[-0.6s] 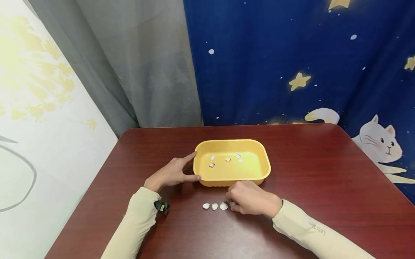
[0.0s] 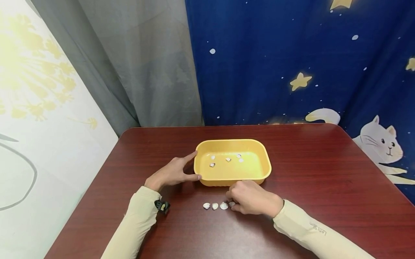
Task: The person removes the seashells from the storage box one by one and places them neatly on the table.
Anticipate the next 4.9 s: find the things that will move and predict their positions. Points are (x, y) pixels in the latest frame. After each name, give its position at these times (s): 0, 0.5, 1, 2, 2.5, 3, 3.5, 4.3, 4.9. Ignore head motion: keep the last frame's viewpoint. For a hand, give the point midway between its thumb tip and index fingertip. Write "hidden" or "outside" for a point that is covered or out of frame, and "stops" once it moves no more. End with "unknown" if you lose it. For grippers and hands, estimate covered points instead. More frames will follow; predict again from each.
small pale purple seashell: (213, 158) (213, 158) (213, 158) (213, 158) (213, 158) (213, 158) (213, 158) (212, 160) (220, 170)
right hand: (231, 207) (230, 206) (234, 200) (228, 173) (219, 159) (209, 161) (211, 159) stops

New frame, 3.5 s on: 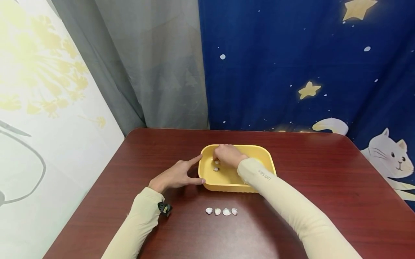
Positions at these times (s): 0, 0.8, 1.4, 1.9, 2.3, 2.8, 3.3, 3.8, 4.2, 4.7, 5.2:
small pale purple seashell: (217, 163) (217, 164) (224, 175) (224, 175) (224, 175) (225, 175) (227, 174) (229, 174) (229, 170) (233, 170) (239, 182)
right hand: (215, 163) (215, 164) (218, 163) (220, 175) (222, 175) (222, 176) (225, 175) (227, 175) (227, 170) (229, 170) (235, 183)

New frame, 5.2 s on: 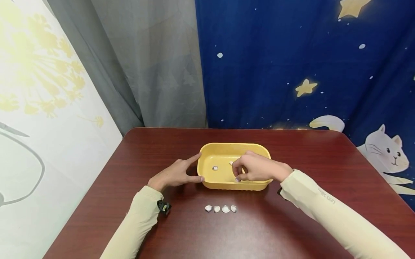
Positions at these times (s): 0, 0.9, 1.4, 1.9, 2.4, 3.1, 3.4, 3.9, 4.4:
small pale purple seashell: (237, 180) (242, 203) (242, 209) stops
right hand: (233, 181) (239, 202) (243, 207) (242, 208) (241, 206) (236, 165) (230, 158) (229, 162) (230, 162)

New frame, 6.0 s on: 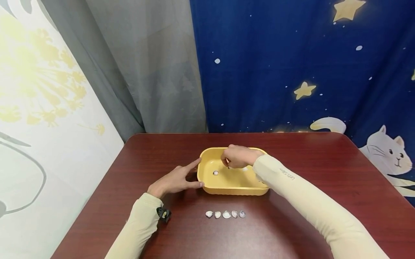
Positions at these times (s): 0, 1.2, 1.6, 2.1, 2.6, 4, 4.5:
small cream seashell: (229, 167) (217, 202) (215, 213) (212, 222) (210, 225) stops
right hand: (225, 167) (212, 202) (210, 212) (207, 222) (206, 223) (213, 203) (222, 183)

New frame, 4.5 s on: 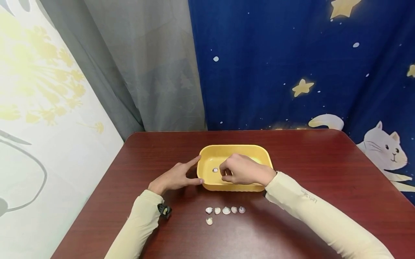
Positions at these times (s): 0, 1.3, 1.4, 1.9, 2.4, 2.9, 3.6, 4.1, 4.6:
small white seashell with dark edge: (215, 170) (214, 170) (214, 170) (213, 169) (217, 167) (221, 175) (220, 207) (218, 219) (218, 221)
right hand: (220, 180) (211, 171) (211, 170) (211, 168) (213, 167) (216, 175) (216, 206) (214, 218) (214, 219)

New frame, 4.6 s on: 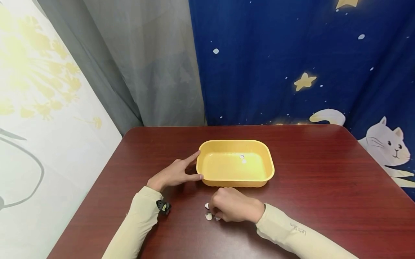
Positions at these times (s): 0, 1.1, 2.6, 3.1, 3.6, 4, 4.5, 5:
right hand: (214, 216) (220, 195) (237, 153) (241, 157) (241, 159) (240, 159) (240, 159) (236, 162)

